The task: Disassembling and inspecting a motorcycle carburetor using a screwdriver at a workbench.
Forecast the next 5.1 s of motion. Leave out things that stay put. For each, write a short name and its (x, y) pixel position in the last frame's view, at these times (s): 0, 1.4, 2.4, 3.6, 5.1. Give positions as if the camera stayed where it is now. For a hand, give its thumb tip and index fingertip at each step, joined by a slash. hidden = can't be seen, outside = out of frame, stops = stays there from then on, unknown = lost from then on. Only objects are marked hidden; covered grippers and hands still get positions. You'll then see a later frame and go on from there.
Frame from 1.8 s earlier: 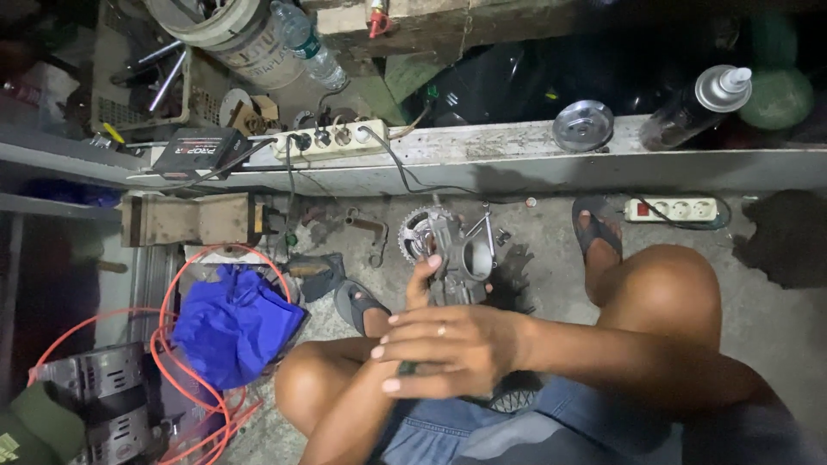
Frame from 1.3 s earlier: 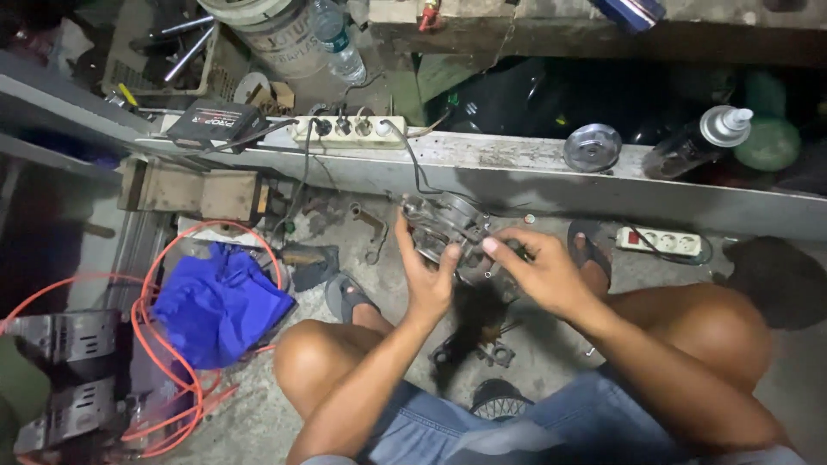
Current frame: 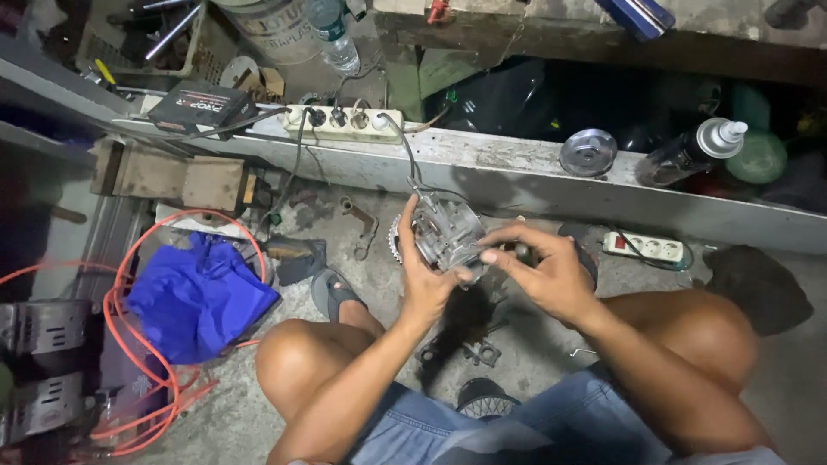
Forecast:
green-handled screwdriver: (509, 247) (527, 247) (516, 251) (506, 254) (527, 245)
left hand: (465, 282)/(399, 198) (461, 243)/(432, 200) (448, 241)/(427, 213) (462, 237)/(423, 201) (468, 255)/(409, 211)
right hand: (482, 248)/(482, 236) (495, 233)/(499, 225) (489, 239)/(484, 229) (478, 258)/(474, 241) (498, 230)/(500, 216)

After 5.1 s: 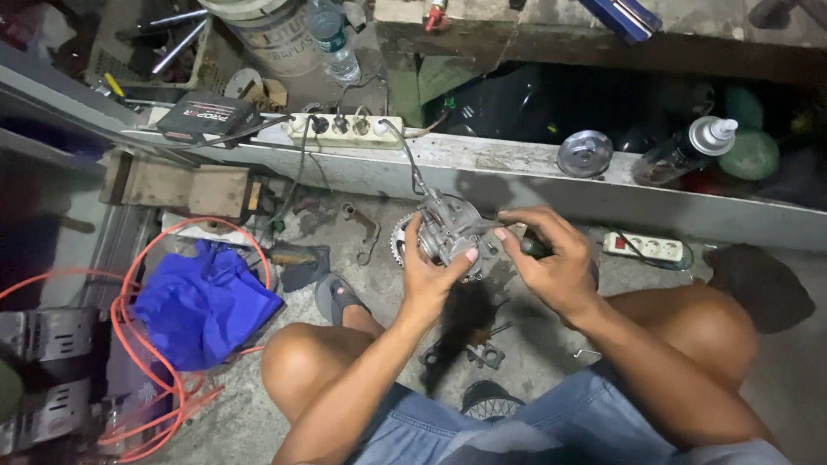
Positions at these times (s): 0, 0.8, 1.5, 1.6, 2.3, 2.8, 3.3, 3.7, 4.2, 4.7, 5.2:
silver metal carburetor: (454, 235) (456, 233) (459, 234) (460, 234) (458, 233) (453, 236) (450, 236) (455, 237) (449, 235) (450, 230) (425, 218)
green-handled screwdriver: (527, 243) (510, 259) (505, 251) (506, 254) (502, 250) (504, 251) (503, 251) (511, 245) (501, 260) (511, 247) (506, 219)
left hand: (470, 255)/(412, 213) (473, 263)/(422, 218) (486, 263)/(427, 210) (487, 264)/(427, 208) (491, 266)/(427, 207) (484, 266)/(420, 205) (484, 264)/(417, 205) (488, 269)/(425, 210) (483, 265)/(418, 207) (474, 261)/(416, 203) (459, 241)/(388, 193)
right hand: (499, 228)/(500, 214) (479, 240)/(482, 239) (484, 242)/(502, 249) (483, 247)/(496, 249) (487, 243)/(495, 246) (487, 241)/(494, 244) (484, 243)/(492, 239) (494, 236)/(491, 247) (482, 242)/(485, 247) (482, 239)/(486, 232) (521, 229)/(517, 212)

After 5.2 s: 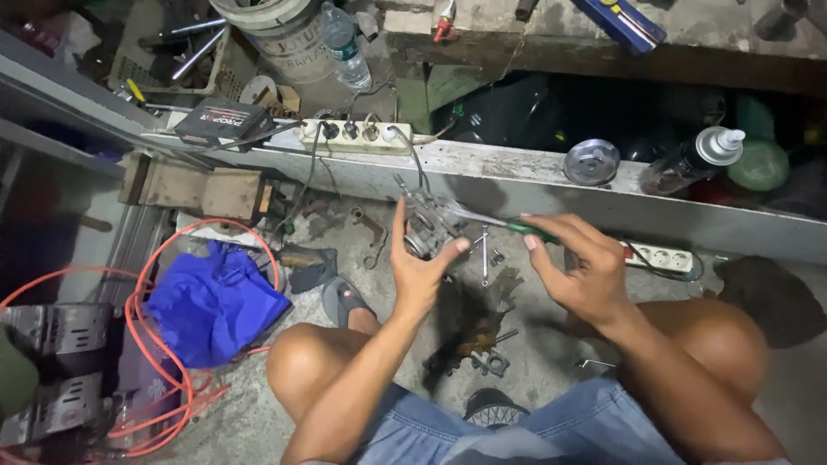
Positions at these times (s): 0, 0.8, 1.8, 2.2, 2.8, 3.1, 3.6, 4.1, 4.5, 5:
silver metal carburetor: (430, 223) (411, 222) (413, 220) (408, 220) (413, 224) stops
green-handled screwdriver: (509, 226) (508, 249) (489, 255) (489, 258) (491, 259) (485, 257) (481, 258) (486, 264) (482, 262) (480, 251)
left hand: (463, 246)/(395, 198) (445, 241)/(375, 209) (453, 236)/(374, 201) (444, 232)/(369, 196) (444, 238)/(375, 204) (444, 244)/(374, 210) (438, 243)/(368, 206) (441, 249)/(374, 207) (443, 246)/(373, 207) (444, 239)/(375, 204)
right hand: (525, 236)/(521, 219) (518, 253)/(509, 241) (490, 265)/(485, 258) (483, 270)/(486, 246) (483, 267)/(482, 248) (489, 266)/(477, 261) (483, 265)/(476, 255) (486, 257)/(489, 268) (484, 267)/(473, 264) (494, 278)/(479, 259)

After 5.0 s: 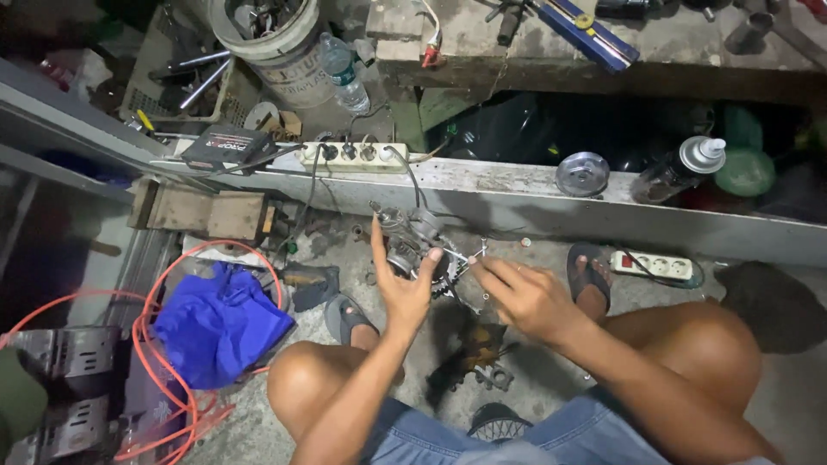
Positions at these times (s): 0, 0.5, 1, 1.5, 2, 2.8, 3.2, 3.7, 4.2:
green-handled screwdriver: (474, 262) (482, 275) (483, 273) (476, 273) (476, 264) (476, 265) (487, 278) (472, 267) (474, 271)
right hand: (488, 288)/(474, 270) (471, 288)/(471, 256) (487, 275)/(476, 271) (477, 276)/(466, 267) (488, 280)/(475, 271) (487, 280)/(471, 268) (485, 273)/(475, 268) (486, 275)/(471, 269) (470, 276)/(466, 267)

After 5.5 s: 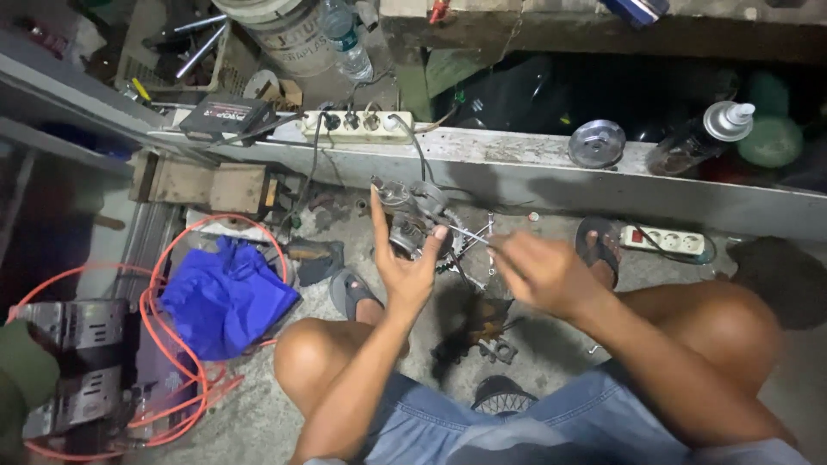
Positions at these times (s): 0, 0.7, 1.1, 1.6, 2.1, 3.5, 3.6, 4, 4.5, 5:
green-handled screwdriver: (490, 243) (486, 247) (474, 244) (469, 240) (474, 239) (479, 239) (479, 244) (477, 242) (483, 245) (488, 248)
right hand: (490, 255)/(497, 257) (475, 252)/(473, 235) (477, 246)/(463, 233) (481, 255)/(468, 248) (481, 251)/(472, 242) (489, 246)/(478, 241) (477, 250)/(468, 246) (480, 252)/(474, 240) (484, 250)/(481, 223) (483, 254)/(484, 247)

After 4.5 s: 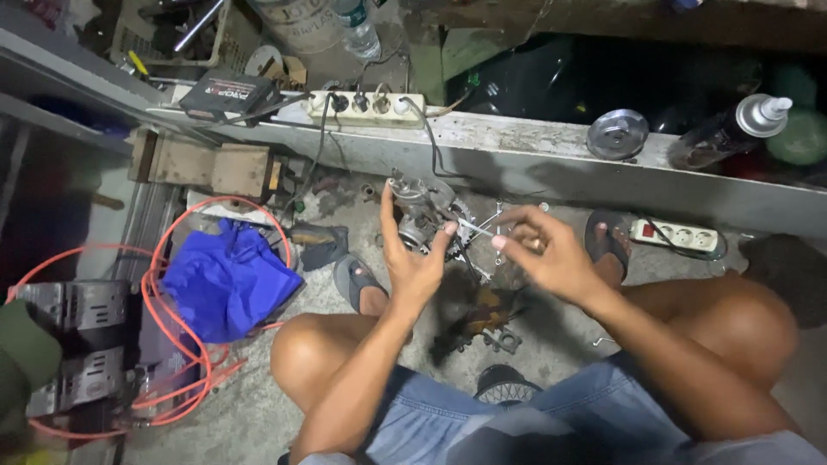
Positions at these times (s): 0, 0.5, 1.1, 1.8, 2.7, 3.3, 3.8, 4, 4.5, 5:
silver metal carburetor: (421, 212) (423, 212) (458, 215) (461, 217) (475, 231) (476, 239) (453, 233) (457, 239) (463, 238) (460, 255)
green-handled screwdriver: (498, 239) (502, 242) (552, 194) (552, 194) (568, 196) (603, 177) (514, 224) (515, 236) (521, 231) (551, 238)
left hand: (451, 227)/(384, 189) (453, 227)/(388, 187) (451, 240)/(442, 187) (453, 244)/(448, 190) (474, 260)/(470, 203) (494, 262)/(464, 194) (409, 214)/(459, 210) (405, 215)/(462, 213) (406, 215)/(470, 217) (404, 217)/(467, 227)
right hand: (498, 244)/(496, 216) (498, 248)/(498, 241) (556, 196)/(568, 177) (561, 194)/(572, 182) (559, 200)/(577, 192) (577, 173)/(580, 149) (491, 237)/(492, 210) (481, 251)/(487, 211) (502, 240)/(500, 223) (540, 245)/(544, 224)

